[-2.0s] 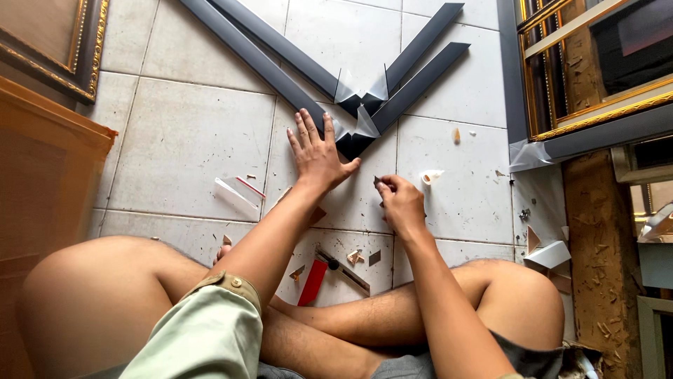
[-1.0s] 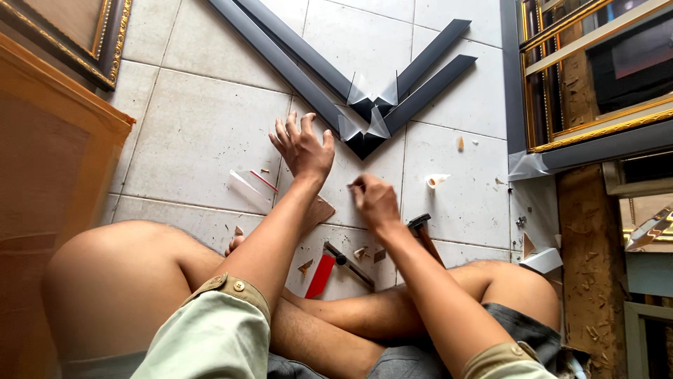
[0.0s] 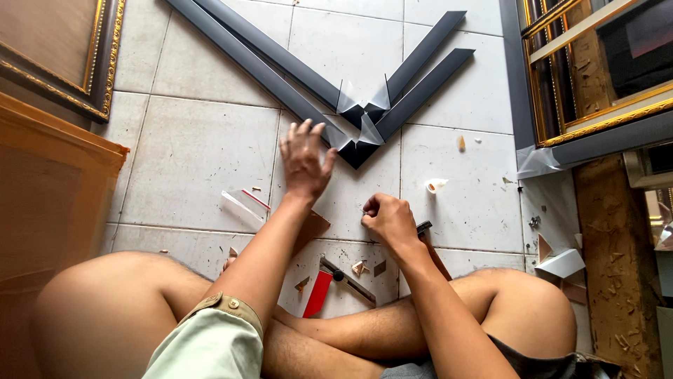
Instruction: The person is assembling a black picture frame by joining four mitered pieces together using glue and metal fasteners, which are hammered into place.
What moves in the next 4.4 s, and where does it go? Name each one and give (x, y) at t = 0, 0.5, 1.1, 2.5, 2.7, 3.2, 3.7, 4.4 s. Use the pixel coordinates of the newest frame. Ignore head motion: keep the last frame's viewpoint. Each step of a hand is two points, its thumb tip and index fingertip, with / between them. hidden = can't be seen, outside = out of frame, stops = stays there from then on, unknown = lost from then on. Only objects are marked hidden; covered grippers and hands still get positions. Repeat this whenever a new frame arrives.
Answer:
black L-shaped frame half: (355, 155) (355, 155) (355, 155) (355, 155) (355, 155) (356, 156) (363, 184) (337, 218)
small gray metal blade: (366, 214) (383, 187) (375, 191) (345, 203) (355, 207) (364, 175) stops
left hand: (332, 149)/(321, 125) (323, 148)/(312, 132) (326, 149)/(314, 132) (326, 148)/(314, 132) (319, 144)/(311, 148) (344, 168)/(347, 139) (353, 199)/(352, 163) (305, 190)/(285, 190)
right hand: (368, 217)/(366, 211) (387, 189)/(392, 176) (376, 195)/(377, 191) (346, 208)/(346, 203) (354, 212)/(354, 207) (379, 186)/(372, 189) (399, 163)/(378, 167) (356, 195)/(361, 201)

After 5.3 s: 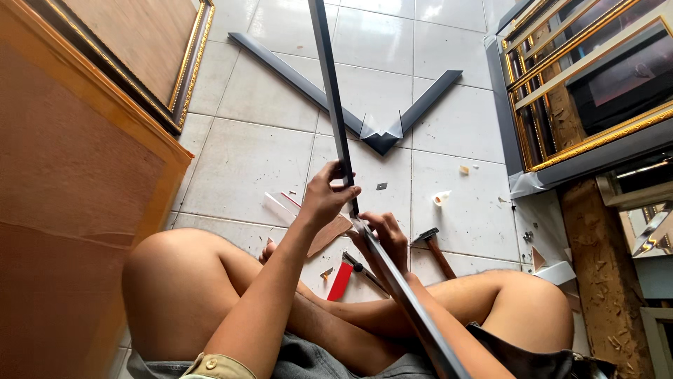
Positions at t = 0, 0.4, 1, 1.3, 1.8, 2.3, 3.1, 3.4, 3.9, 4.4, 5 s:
black L-shaped frame half: (354, 215) (350, 228) (348, 237) stops
small white glue bottle: (440, 199) (440, 199) (440, 199) (440, 199) (440, 199) (440, 199) (366, 238) stops
left hand: (360, 190)/(349, 164) (359, 206)/(349, 177) (356, 213)/(348, 185) stops
right hand: (351, 235)/(359, 216) (352, 253)/(360, 226) (351, 258)/(356, 240) (354, 257)/(357, 239) (377, 240)/(371, 229) (440, 202)/(459, 187) (370, 247)/(369, 240) stops

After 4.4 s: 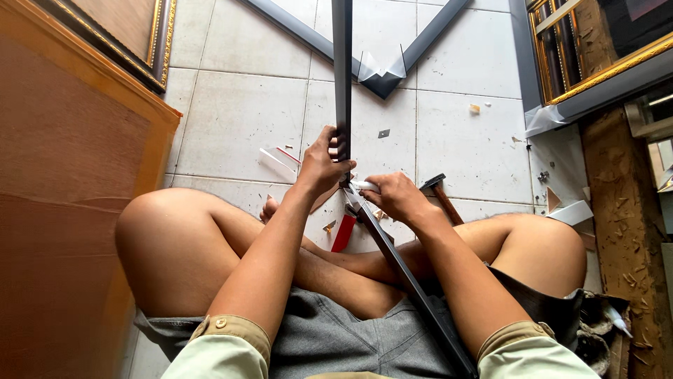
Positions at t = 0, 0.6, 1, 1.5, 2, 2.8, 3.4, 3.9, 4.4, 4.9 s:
black L-shaped frame half: (348, 191) (348, 190) (347, 189) (347, 189) (348, 191) (348, 192) (346, 192) (352, 183) (378, 164) (367, 151)
small white glue bottle: (367, 186) (368, 187) (416, 150) (421, 159) stops
left hand: (355, 165)/(343, 137) (354, 164)/(342, 136) (354, 165)/(342, 136) (355, 165)/(341, 136) (355, 166)/(342, 136) (356, 167)/(342, 137) (352, 165)/(339, 136) (346, 143)/(324, 137) (396, 140)/(378, 110) (370, 138)/(370, 111)
right hand: (367, 194)/(364, 188) (368, 194)/(366, 189) (412, 156)/(416, 144) (432, 169)/(440, 139) (368, 187)/(353, 180) (372, 180)/(368, 176) (356, 221)/(348, 186) (368, 183)/(365, 163) (381, 166)/(385, 165) (383, 162)/(393, 136)

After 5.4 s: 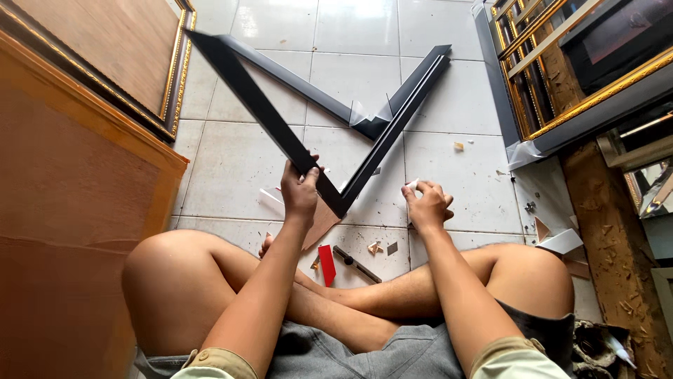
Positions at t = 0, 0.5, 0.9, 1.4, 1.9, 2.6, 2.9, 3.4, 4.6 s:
black L-shaped frame half: (341, 207) (351, 210) (351, 213) (352, 213) (352, 212) (351, 212) (351, 212) (351, 213) (366, 205)
small white glue bottle: (412, 187) (366, 208) (363, 214) (363, 214) (362, 213) (361, 217) (362, 219) (362, 220) (442, 190)
left hand: (315, 167)/(308, 154) (306, 173)/(298, 169) (307, 177)/(302, 174) (307, 177)/(302, 174) (307, 176)/(302, 174) (307, 177)/(302, 175) (308, 177)/(302, 175) (307, 177)/(302, 175) (333, 154)/(315, 148)
right hand: (404, 187)/(408, 188) (359, 214)/(366, 211) (355, 217)/(362, 215) (355, 216)/(360, 216) (356, 217)/(359, 215) (356, 219)/(361, 222) (358, 222)/(365, 226) (359, 224)/(364, 227) (344, 207)/(356, 166)

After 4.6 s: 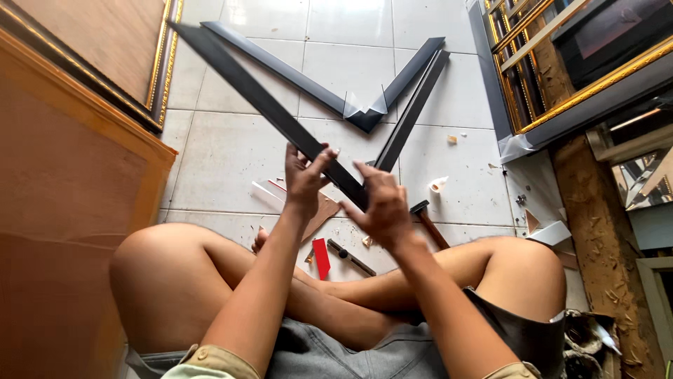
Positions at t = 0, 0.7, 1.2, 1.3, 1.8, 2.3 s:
black L-shaped frame half: (366, 200) (396, 160) (373, 190) (374, 190) (402, 161) (417, 157)
left hand: (332, 149)/(313, 142) (316, 135)/(318, 134) (321, 132)/(325, 123) (321, 133)/(322, 124) (362, 115)/(349, 94) (388, 127)/(381, 99)
right hand: (343, 203)/(356, 161) (411, 159)/(442, 127) (400, 173)/(404, 138) (399, 172)/(401, 139) (417, 151)/(394, 147) (431, 141)/(418, 137)

